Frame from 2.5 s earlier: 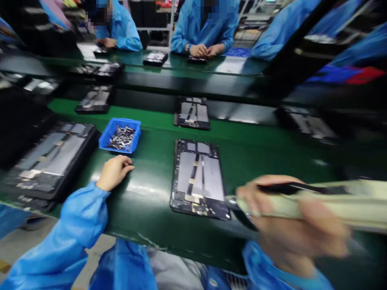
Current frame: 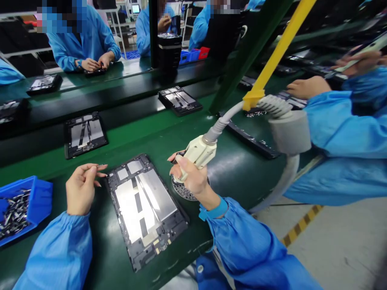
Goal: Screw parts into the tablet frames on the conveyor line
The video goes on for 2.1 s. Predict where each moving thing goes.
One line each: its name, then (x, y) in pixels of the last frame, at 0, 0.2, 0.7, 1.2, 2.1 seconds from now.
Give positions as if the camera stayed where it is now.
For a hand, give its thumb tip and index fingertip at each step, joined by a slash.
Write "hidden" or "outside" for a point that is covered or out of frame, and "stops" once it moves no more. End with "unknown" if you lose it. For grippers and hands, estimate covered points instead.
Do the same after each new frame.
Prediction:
cream electric screwdriver: (197, 155) (196, 155) (206, 156) (117, 149) (95, 152)
small metal bracket: (102, 168) (98, 165) (112, 172) (118, 172) (117, 174)
left hand: (99, 166)/(97, 167) (98, 165)/(92, 168) (109, 174)/(109, 175) (116, 174)/(112, 180) (116, 176)/(116, 178)
right hand: (174, 156)/(173, 163) (172, 157)/(173, 164) (185, 152)/(176, 157) (92, 152)/(103, 157) (73, 160)/(90, 166)

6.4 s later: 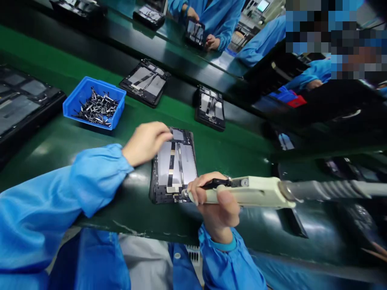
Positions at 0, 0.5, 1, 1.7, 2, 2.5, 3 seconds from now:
cream electric screwdriver: (245, 193) outside (289, 188) (317, 199) (306, 181) (205, 105) (187, 108)
small metal bracket: (171, 130) (192, 166) (180, 151) (164, 133) (162, 136) stops
left hand: (171, 135)/(169, 139) (192, 169)/(185, 177) unknown
right hand: (219, 189)/(201, 186) (360, 214)/(302, 185) (272, 174)/(249, 174) (313, 189)/(277, 177) (292, 170)/(256, 163) (188, 95)/(177, 107) (171, 99)/(166, 112)

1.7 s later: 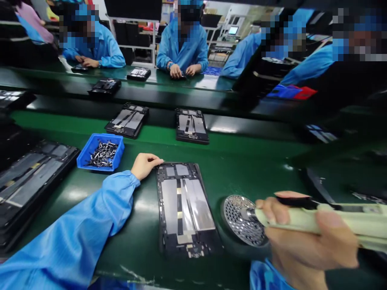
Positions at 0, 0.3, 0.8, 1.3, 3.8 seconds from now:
cream electric screwdriver: (327, 221) (290, 202) (180, 141) (170, 143) hidden
black tablet frame: (30, 179) (30, 179) (30, 179) (30, 179) (176, 182)
left hand: (164, 160)/(161, 163) (161, 164)/(160, 167) (163, 165)/(161, 168) (160, 165)/(162, 168) (162, 189)/(158, 173)
right hand: (314, 209)/(277, 197) (270, 191)/(243, 186) (164, 137)/(162, 145) (155, 139)/(156, 148) unknown

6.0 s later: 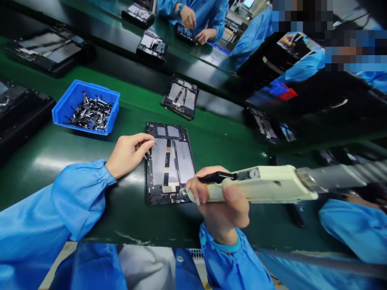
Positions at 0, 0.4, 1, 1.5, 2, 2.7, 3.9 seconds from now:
cream electric screwdriver: (257, 184) (252, 195) (353, 207) (311, 190) (312, 190) (341, 185) (182, 99)
small metal bracket: (154, 143) (189, 163) (194, 159) (193, 157) (190, 153) (157, 131) (157, 133)
left hand: (154, 143)/(154, 143) (184, 164)/(188, 165) (197, 161)/(187, 160) (195, 158)/(184, 156) (193, 157)/(181, 154) (156, 131)/(155, 133) (153, 135)/(154, 136)
right hand: (226, 182)/(201, 177) (212, 191)/(194, 189) (331, 189)/(289, 183) (292, 176)/(266, 181) (292, 177)/(264, 175) (318, 172)/(272, 164) (165, 88)/(159, 101)

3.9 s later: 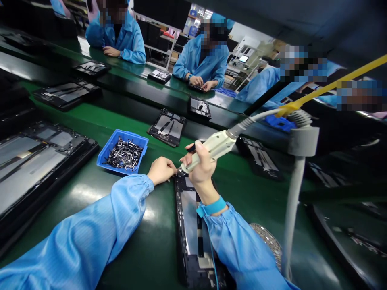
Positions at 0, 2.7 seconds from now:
cream electric screwdriver: (210, 151) (367, 274)
black tablet frame: (197, 230) (236, 159)
left hand: (174, 172)/(176, 174) (221, 152)/(211, 142)
right hand: (195, 141)/(187, 149) outside/(279, 244)

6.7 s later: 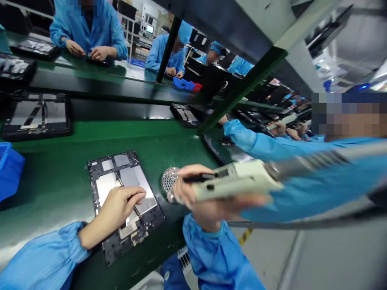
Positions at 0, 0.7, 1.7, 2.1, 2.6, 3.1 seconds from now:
cream electric screwdriver: (233, 180) (207, 163) (134, 141) (93, 129) (86, 133) (168, 117)
small metal bracket: hidden (107, 155) (104, 165) (104, 165) (102, 165) hidden
left hand: (144, 193)/(147, 199) (106, 155)/(102, 153) (98, 165)/(99, 167) (101, 166)/(101, 168) (99, 168)/(100, 169) (99, 170)/(105, 164)
right hand: (246, 186)/(185, 177) (220, 164)/(184, 161) unknown

